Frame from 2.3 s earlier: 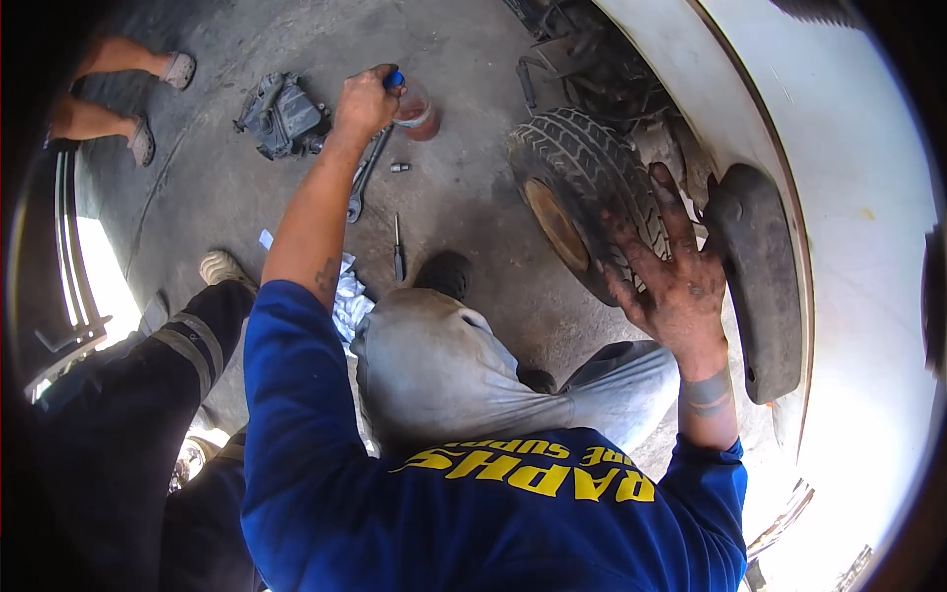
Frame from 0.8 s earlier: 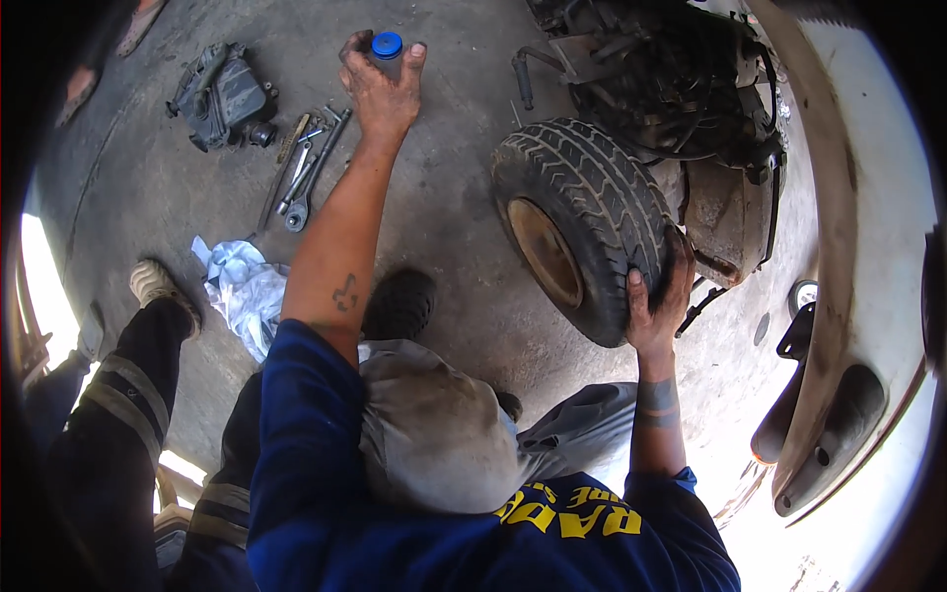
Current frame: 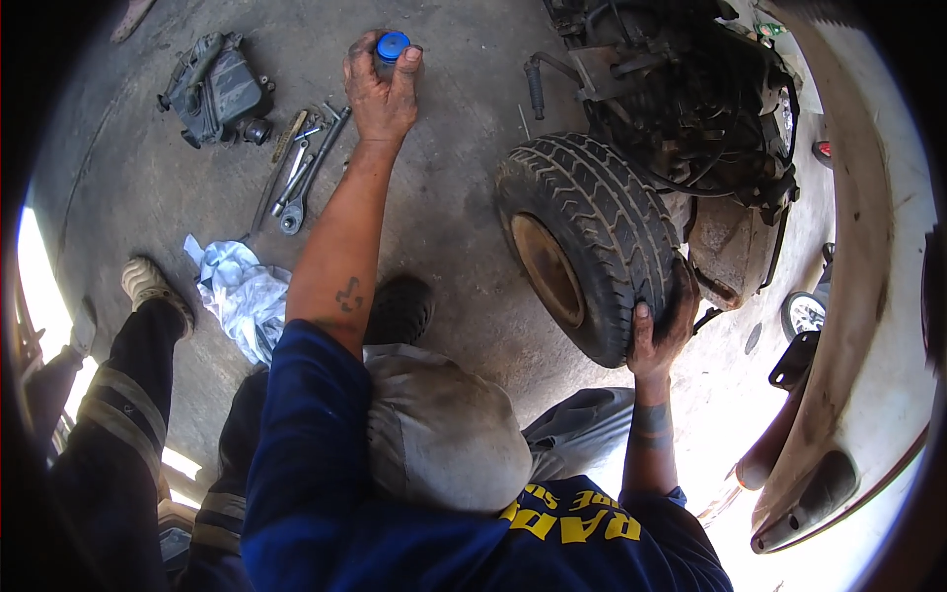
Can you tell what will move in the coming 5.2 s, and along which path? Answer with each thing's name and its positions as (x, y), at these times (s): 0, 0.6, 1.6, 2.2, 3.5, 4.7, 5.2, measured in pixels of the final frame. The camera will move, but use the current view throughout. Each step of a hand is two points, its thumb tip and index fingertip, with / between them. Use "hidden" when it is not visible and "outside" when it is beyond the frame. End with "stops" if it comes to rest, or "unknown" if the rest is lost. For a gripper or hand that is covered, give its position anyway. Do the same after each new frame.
clear plastic bottle with blue cap and reddish liquid: (389, 62) (396, 64) (394, 85) stops
crumpled white rag: (244, 296) (244, 296) (244, 296) (244, 296) (299, 295) (209, 184) (266, 193)
left hand: (421, 54)/(381, 38) (424, 55)/(385, 42) (334, 202)/(286, 175) (219, 136)/(160, 153) (322, 331)/(302, 333) (177, 236)/(150, 234) (276, 191)/(242, 181)
right hand: (640, 305)/(681, 264) (645, 306)/(680, 264) (654, 297)/(687, 260) (649, 293)/(681, 257) (649, 285)/(687, 256) (654, 290)/(682, 263) (652, 297)/(688, 271)

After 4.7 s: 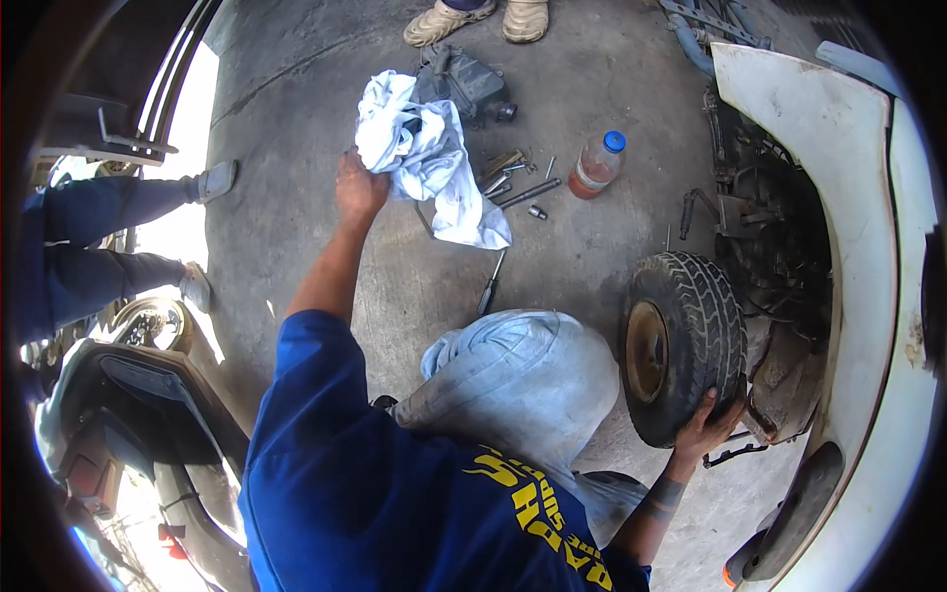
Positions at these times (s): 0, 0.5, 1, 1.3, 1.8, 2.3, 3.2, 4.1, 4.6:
clear plastic bottle with blue cap and reddish liquid: (596, 166) (596, 166) (596, 166) (596, 166) (596, 166) (596, 166) (596, 166) (574, 166) (599, 156)
crumpled white rag: (425, 155) (456, 192) stops
left hand: (382, 172)/(361, 155) (466, 196)/(440, 171) (504, 289)/(499, 287) (499, 259)/(493, 255) (509, 240)/(502, 231) (502, 271)/(504, 268) (574, 190)/(559, 148) (580, 166)/(564, 137) (582, 135)/(599, 106)

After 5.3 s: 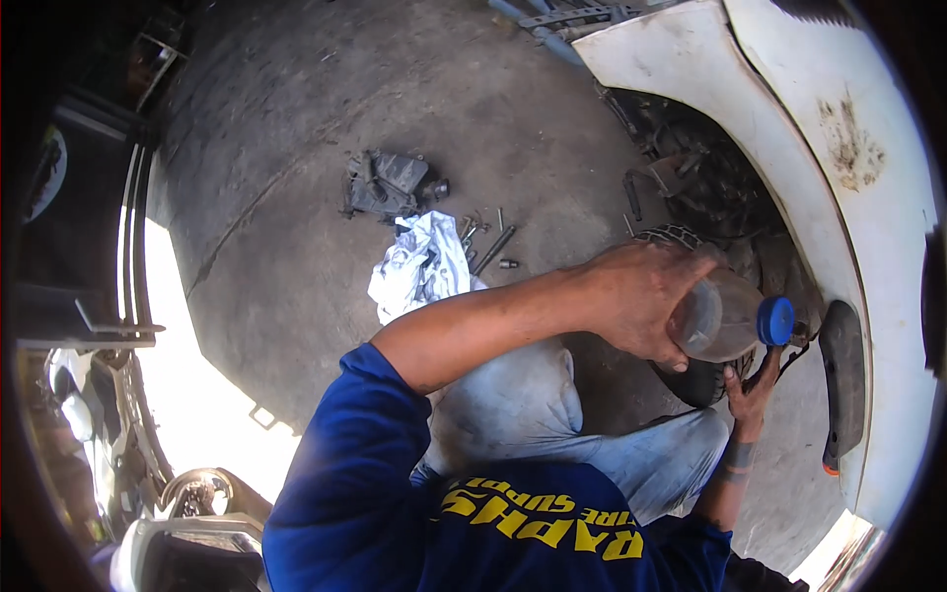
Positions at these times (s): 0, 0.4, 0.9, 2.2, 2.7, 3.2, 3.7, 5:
clear plastic bottle with blue cap and reddish liquid: (718, 317) (786, 321) (780, 400) (770, 375) (767, 378) (764, 382) (766, 393) (689, 397)
crumpled white rag: (422, 268) (422, 268) (433, 279) (404, 281) stops
wooden-handled wire brush: hidden hidden (463, 227) (451, 213) (551, 243) (584, 243) hidden hidden
left hand: (670, 365)/(710, 264) (732, 392)/(754, 279) (442, 267)/(422, 244) (450, 234)/(435, 221) (543, 266)/(539, 239) (583, 277)/(578, 243) (694, 166)/(693, 125) (710, 156)/(718, 139)
right hand: (727, 368)/(771, 333) (719, 390)/(742, 342) (732, 442)/(749, 391) (738, 423)/(768, 369) (751, 418)/(776, 365) (730, 426)/(755, 372) (728, 427)/(759, 382) (674, 396)/(721, 342)

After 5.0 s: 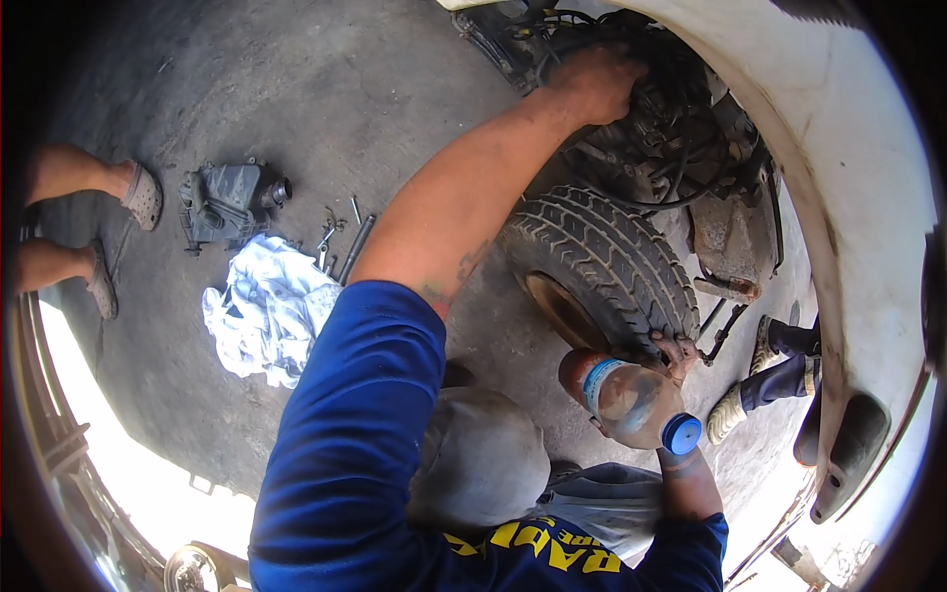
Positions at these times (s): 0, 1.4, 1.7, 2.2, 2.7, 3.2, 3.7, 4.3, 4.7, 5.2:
clear plastic bottle with blue cap and reddish liquid: (627, 401) (624, 382) (622, 381) (621, 350) (609, 346) (608, 348) (605, 346) (605, 345) (607, 337) (613, 354)
left hand: (625, 91)/(636, 70) (584, 107)/(571, 71) (554, 117)/(543, 102) (546, 117)/(548, 97) (546, 120)/(527, 107) (549, 127)/(523, 88) stops
right hand: (608, 398)/(660, 332) (598, 394)/(641, 335) (598, 397)/(638, 338) (594, 382)/(636, 326) (587, 379)/(631, 322) (589, 380)/(631, 327) (588, 379)/(629, 325) (588, 378)/(628, 325) (583, 375)/(626, 313) (583, 386)/(645, 329)

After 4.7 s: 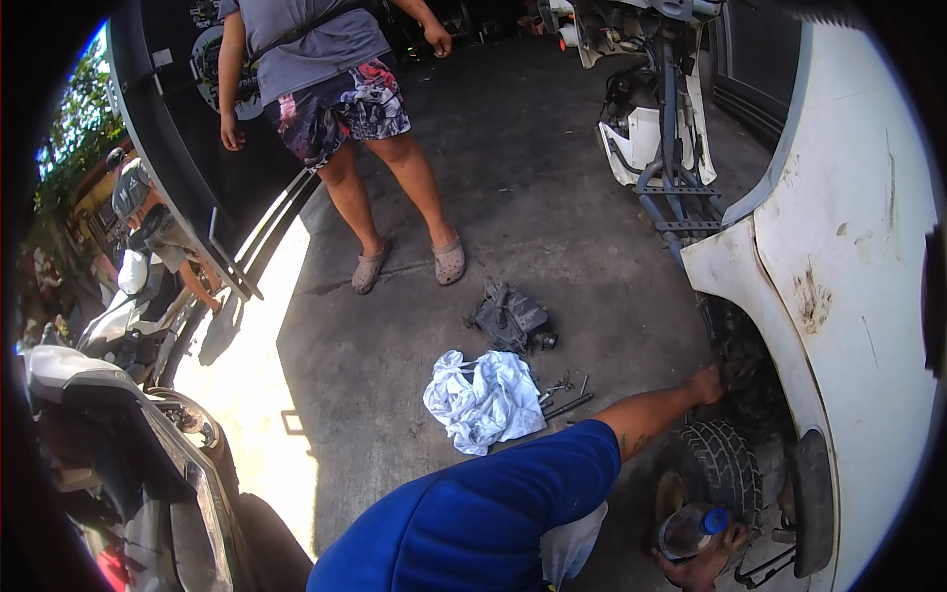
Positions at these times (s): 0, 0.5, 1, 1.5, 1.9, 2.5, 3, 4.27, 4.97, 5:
clear plastic bottle with blue cap and reddish liquid: (690, 531) (689, 533) (689, 533) (688, 536) (688, 538) (694, 537) (695, 536) (693, 537) (668, 500) (668, 501)
left hand: (727, 390)/(718, 355) (726, 389)/(717, 354) (727, 390)/(720, 355) (726, 390)/(719, 353) (728, 391)/(721, 355) (731, 390)/(721, 354) (731, 390)/(725, 370) (667, 433)/(677, 410) (627, 522)/(675, 478) (628, 522)/(675, 479)
right hand: (655, 556)/(711, 515) (653, 556)/(719, 517) (659, 555)/(719, 517) (661, 561)/(715, 520) (660, 562)/(710, 519) (661, 562)/(721, 518) (665, 559)/(720, 521) (663, 560)/(723, 525) (640, 522)/(682, 480) (641, 522)/(683, 480)

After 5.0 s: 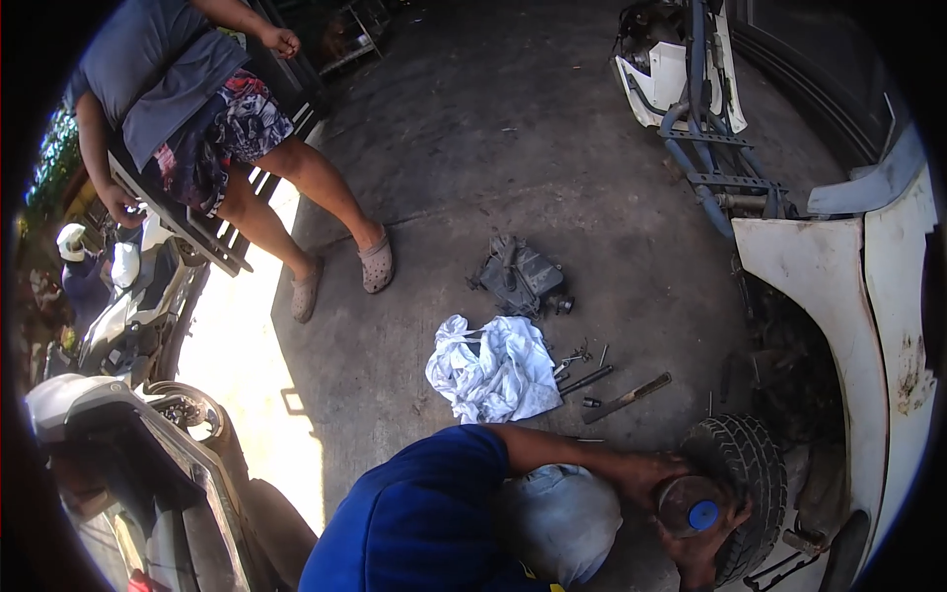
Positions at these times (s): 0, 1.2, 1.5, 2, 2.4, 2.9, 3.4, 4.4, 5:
clear plastic bottle with blue cap and reddish liquid: (691, 508) (719, 515) (707, 516) (710, 556) (719, 558) (753, 507) (751, 472) (738, 543) (749, 578)
left hand: (646, 521)/(699, 476) (642, 508)/(674, 472) (641, 516)/(682, 472) (641, 538)/(682, 496) (642, 561)/(693, 505) (700, 548)/(766, 471) (724, 504)/(781, 426) (677, 588)/(753, 520) outside/(755, 525)
right hand: (661, 527)/(709, 487) (680, 533)/(750, 506) (669, 538)/(732, 501) (661, 576)/(707, 543) (666, 574)/(720, 544) (728, 553)/(785, 519) (748, 545)/(778, 524) outside/(796, 577) outside/(734, 554)

